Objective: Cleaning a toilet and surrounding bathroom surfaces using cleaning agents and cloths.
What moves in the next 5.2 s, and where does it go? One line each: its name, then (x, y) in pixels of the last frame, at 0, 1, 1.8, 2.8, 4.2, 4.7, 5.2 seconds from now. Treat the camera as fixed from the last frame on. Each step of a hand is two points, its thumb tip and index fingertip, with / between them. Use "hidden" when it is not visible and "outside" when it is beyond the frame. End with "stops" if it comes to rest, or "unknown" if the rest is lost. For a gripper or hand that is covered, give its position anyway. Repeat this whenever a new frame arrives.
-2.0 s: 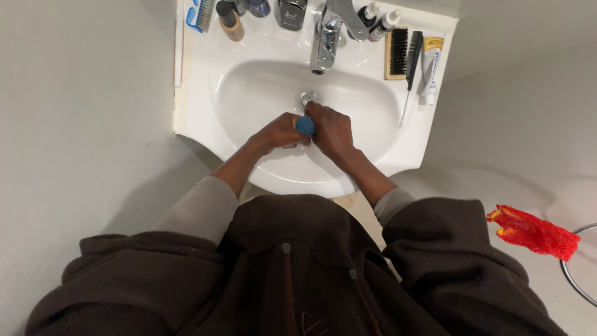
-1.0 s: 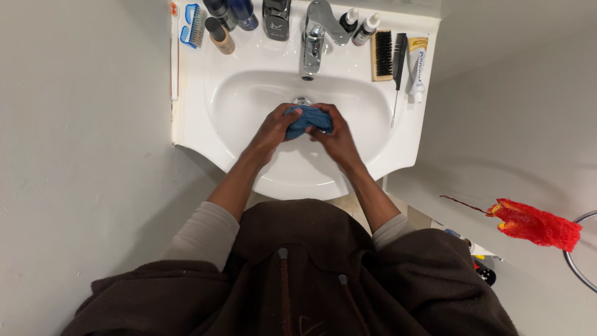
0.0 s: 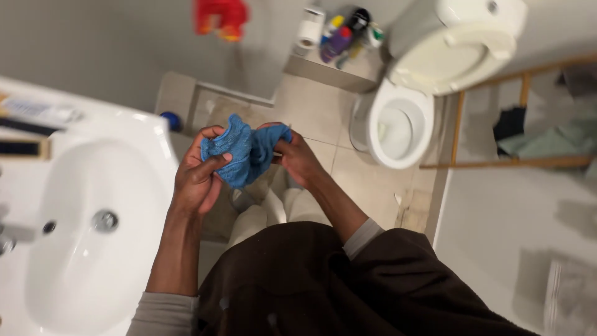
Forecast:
blue cloth: (244, 151) (454, 117) (503, 59) (364, 78) (150, 136) stops
red mesh scrubbing cloth: (221, 17) (221, 17) (221, 17) (221, 17) outside (226, 116) (111, 195)
left hand: (229, 155)/(223, 129) (445, 98)/(446, 86) (514, 64)/(522, 51) (362, 72)/(357, 69) (242, 8)/(213, 5) (221, 133)/(215, 128) (50, 220)/outside
right hand: (267, 143)/(261, 134) (488, 135)/(487, 129) (505, 72)/(508, 64) (399, 63)/(383, 58) (246, 32)/(247, 15) (231, 114)/(215, 107) (118, 205)/(108, 199)

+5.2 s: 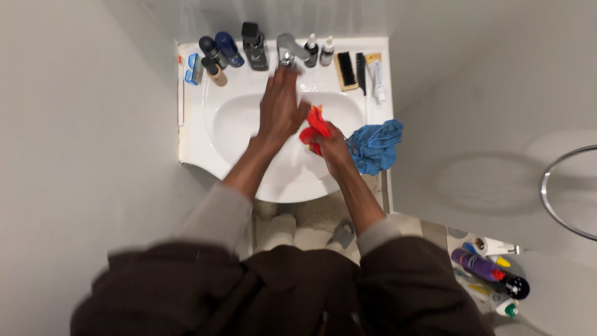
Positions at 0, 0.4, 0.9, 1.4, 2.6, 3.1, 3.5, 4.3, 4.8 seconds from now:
red mesh scrubbing cloth: (315, 129) (291, 119) (293, 127) (296, 119) (327, 140) (482, 310) outside outside outside
left hand: (305, 104)/(298, 74) (305, 62)/(297, 46) (310, 56)/(290, 44) (282, 103)/(277, 107) (313, 131)/(311, 133) (448, 292)/(447, 285) outside outside outside
right hand: (310, 136)/(310, 126) (292, 97)/(290, 105) (295, 103)/(290, 106) (300, 103)/(296, 104) (318, 143)/(337, 137) (486, 314)/(503, 317) outside outside outside

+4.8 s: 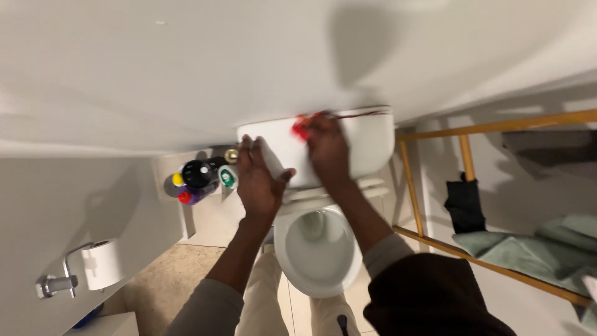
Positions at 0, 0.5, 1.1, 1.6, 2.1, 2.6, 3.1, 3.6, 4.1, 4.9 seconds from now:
red mesh scrubbing cloth: (306, 126) (272, 140) (258, 156) (349, 155) (282, 133) (279, 132) (304, 156) (326, 156) (321, 128) (388, 232)
left hand: (290, 171)/(248, 138) (280, 174)/(251, 141) (269, 186)/(243, 146) (278, 188)/(271, 143) (282, 187)/(271, 139) (284, 184)/(253, 132) (263, 181)/(240, 148) (262, 178)/(242, 147) (281, 187)/(274, 149) (258, 231)/(256, 231)
right hand: (302, 134)/(296, 127) (270, 145)/(272, 137) (261, 165)/(255, 158) (334, 160)/(343, 155) (275, 154)/(271, 134) (279, 137)/(275, 135) (309, 156)/(311, 148) (323, 160)/(326, 148) (328, 138)/(323, 126) (388, 233)/(391, 222)

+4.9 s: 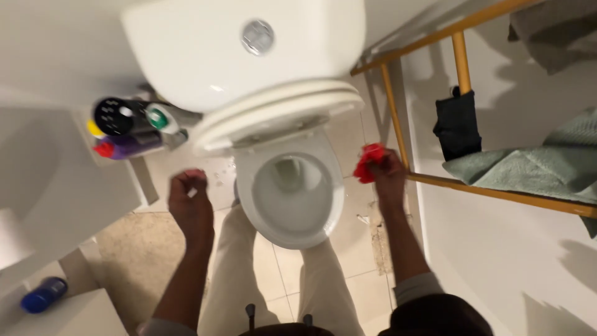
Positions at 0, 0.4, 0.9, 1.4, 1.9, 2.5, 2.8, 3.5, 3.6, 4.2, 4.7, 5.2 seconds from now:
red mesh scrubbing cloth: (369, 162) (333, 178) (335, 218) (272, 227) (248, 186) (279, 153) (297, 147) (319, 156) (326, 157) (317, 223) (320, 162) (261, 173)
left hand: (202, 177)/(199, 176) (299, 225)/(293, 218) (287, 243)/(282, 236) (259, 260)/(254, 253) (252, 251)/(246, 242) (259, 245)/(254, 236) (274, 244)/(271, 234) (288, 234)/(284, 224) (286, 232)/(281, 223) (267, 240)/(262, 230) stops
right hand: (369, 164)/(372, 149) (338, 188)/(332, 176) (333, 230)/(329, 223) (274, 233)/(269, 225) (249, 200)/(241, 194) (280, 156)/(281, 141) (304, 160)/(296, 149) (323, 171)/(313, 157) (331, 170)/(321, 154) (314, 231)/(314, 216) (325, 169)/(319, 163) (262, 188)/(259, 177)

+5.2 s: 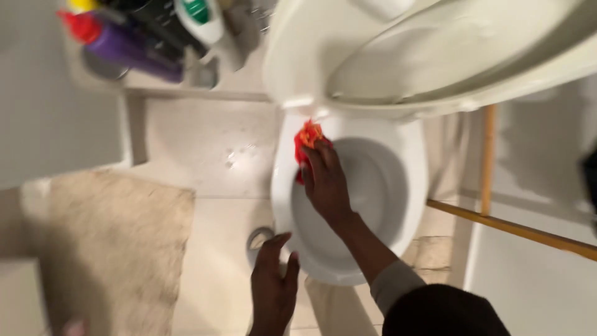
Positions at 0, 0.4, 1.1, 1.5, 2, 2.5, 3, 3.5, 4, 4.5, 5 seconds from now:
red mesh scrubbing cloth: (310, 143) (276, 169) (336, 251) (406, 206) (420, 171) (402, 166) (535, 118) outside outside outside outside
left hand: (294, 245)/(286, 227) (272, 236)/(262, 211) (304, 273)/(318, 248) (348, 276)/(356, 248) (375, 262)/(375, 234) (406, 215)/(382, 175) (555, 184)/(579, 139) unknown
right hand: (304, 165)/(306, 147) (272, 192)/(267, 182) (332, 264)/(333, 251) (412, 216)/(418, 199) (415, 180)/(418, 163) (410, 169)/(411, 154) (529, 127)/(548, 113) outside outside outside outside

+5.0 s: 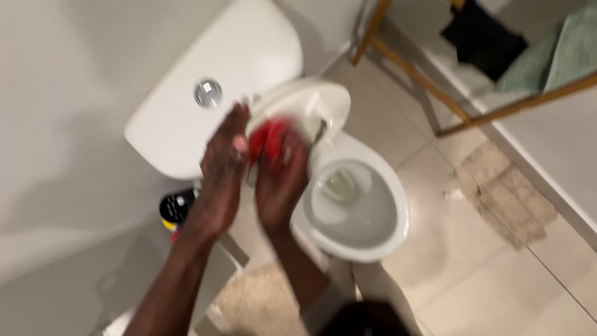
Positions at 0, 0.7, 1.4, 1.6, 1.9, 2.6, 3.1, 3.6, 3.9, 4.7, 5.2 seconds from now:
red mesh scrubbing cloth: (271, 140) (328, 107) (351, 108) (343, 121) (308, 158) (282, 185) (258, 197) (246, 198) (243, 191) (283, 130) (300, 146)
left hand: (239, 141)/(239, 104) (272, 134)/(275, 85) (323, 141)/(332, 116) (313, 162)/(322, 136) (296, 195)/(308, 165) (265, 212)/(258, 204) (243, 206)/(250, 199) (223, 206)/(240, 198) (222, 208)/(230, 198) (253, 130)/(275, 102) (253, 126)/(268, 106)
right hand: (282, 134)/(280, 117) (327, 112)/(330, 109) (352, 111)/(352, 104) (339, 121)/(343, 109) (309, 158)/(313, 154) (284, 181)/(283, 177) (253, 207)/(254, 201) (248, 195)/(248, 187) (240, 191)/(245, 176) (280, 137)/(287, 130) (282, 156)/(296, 146)

